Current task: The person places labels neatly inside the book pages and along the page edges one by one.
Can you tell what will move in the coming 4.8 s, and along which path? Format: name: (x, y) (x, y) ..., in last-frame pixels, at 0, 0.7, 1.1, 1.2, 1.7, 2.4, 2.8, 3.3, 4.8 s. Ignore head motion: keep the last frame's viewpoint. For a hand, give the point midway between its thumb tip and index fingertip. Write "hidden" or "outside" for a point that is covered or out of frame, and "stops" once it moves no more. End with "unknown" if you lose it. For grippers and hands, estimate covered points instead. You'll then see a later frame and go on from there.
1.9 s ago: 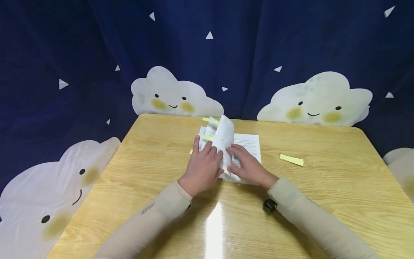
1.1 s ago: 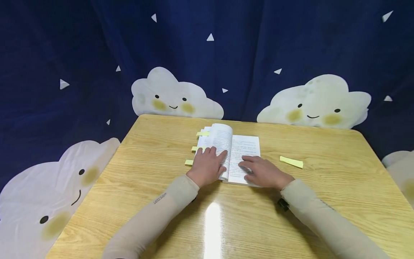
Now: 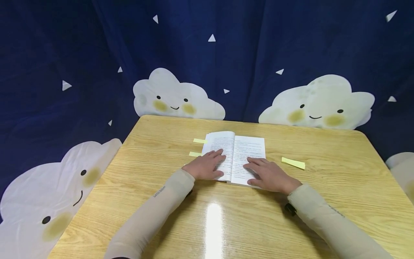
yellow sticky label: (294, 163) (294, 163) (294, 163) (294, 163) (294, 163) (294, 163) (294, 163) (294, 163) (291, 154)
right hand: (248, 173) (247, 173) (247, 173) (247, 173) (274, 158) (296, 160) (297, 162) (296, 164) (301, 158)

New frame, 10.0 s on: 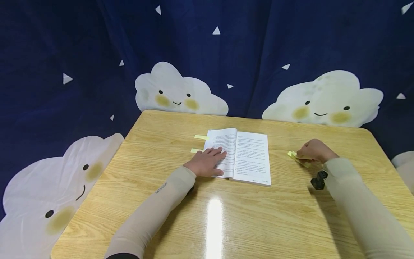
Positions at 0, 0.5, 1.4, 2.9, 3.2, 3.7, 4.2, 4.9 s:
yellow sticky label: (296, 155) (297, 155) (298, 154) (299, 153) (300, 153) (301, 152) (300, 150) (291, 145)
right hand: (300, 158) (299, 157) (299, 155) (300, 152) (300, 152) (305, 153) (305, 151) (294, 146)

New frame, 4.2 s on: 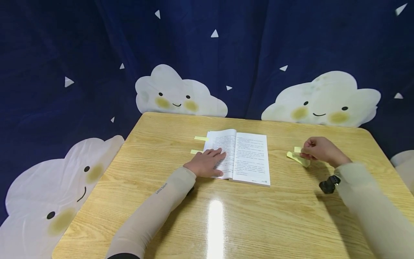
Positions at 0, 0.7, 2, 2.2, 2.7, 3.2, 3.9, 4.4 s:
yellow sticky label: (299, 150) (290, 146) (267, 141) (265, 141) (264, 142) (264, 143) (265, 143) (268, 142)
right hand: (304, 151) (293, 146) (271, 141) stops

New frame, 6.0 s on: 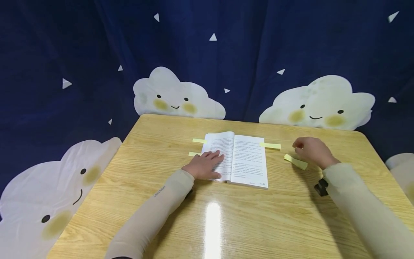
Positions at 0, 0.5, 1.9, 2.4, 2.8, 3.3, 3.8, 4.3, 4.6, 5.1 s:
right hand: (296, 148) (298, 158) (300, 161) stops

